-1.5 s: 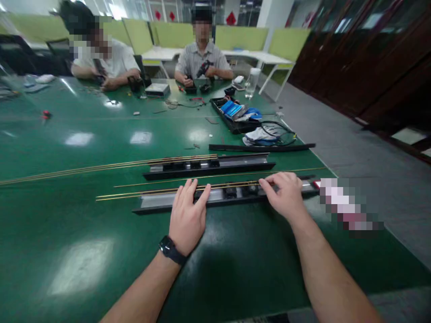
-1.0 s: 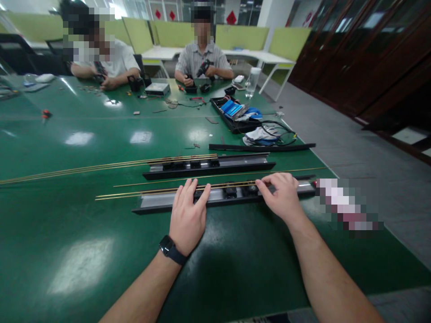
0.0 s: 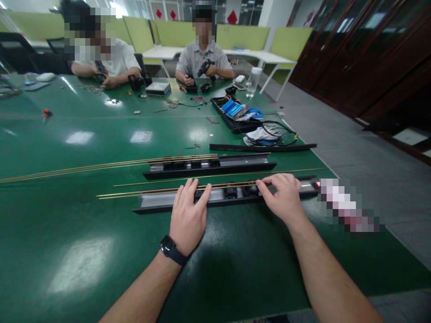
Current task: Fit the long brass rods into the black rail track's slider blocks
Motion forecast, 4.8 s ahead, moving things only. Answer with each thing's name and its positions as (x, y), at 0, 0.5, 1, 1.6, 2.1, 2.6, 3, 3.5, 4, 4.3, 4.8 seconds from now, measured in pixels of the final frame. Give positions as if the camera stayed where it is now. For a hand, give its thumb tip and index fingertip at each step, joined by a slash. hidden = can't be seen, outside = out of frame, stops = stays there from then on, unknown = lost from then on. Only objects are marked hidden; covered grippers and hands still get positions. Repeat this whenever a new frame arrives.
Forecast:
long thin brass rod: (213, 187) (215, 186) (217, 187) (219, 186) (219, 186) (221, 186) (222, 185) (224, 186) (226, 185) stops

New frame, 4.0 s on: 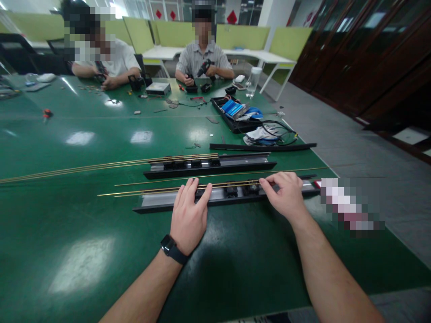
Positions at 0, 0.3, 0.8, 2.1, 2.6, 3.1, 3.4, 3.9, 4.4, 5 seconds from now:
long thin brass rod: (226, 185) (226, 185) (229, 184) (233, 184) (234, 184) (235, 184) (235, 184) (237, 183) (240, 183) (242, 183)

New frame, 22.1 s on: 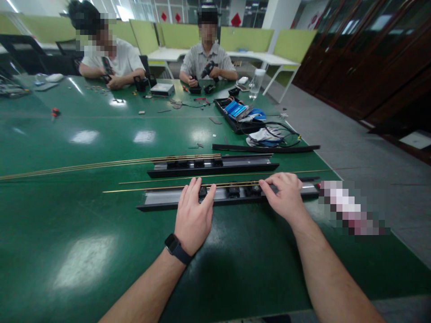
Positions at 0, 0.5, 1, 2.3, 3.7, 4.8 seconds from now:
left hand: (208, 202)/(216, 185) (208, 202)/(216, 185) (208, 202)/(216, 186) (226, 202)/(230, 186) stops

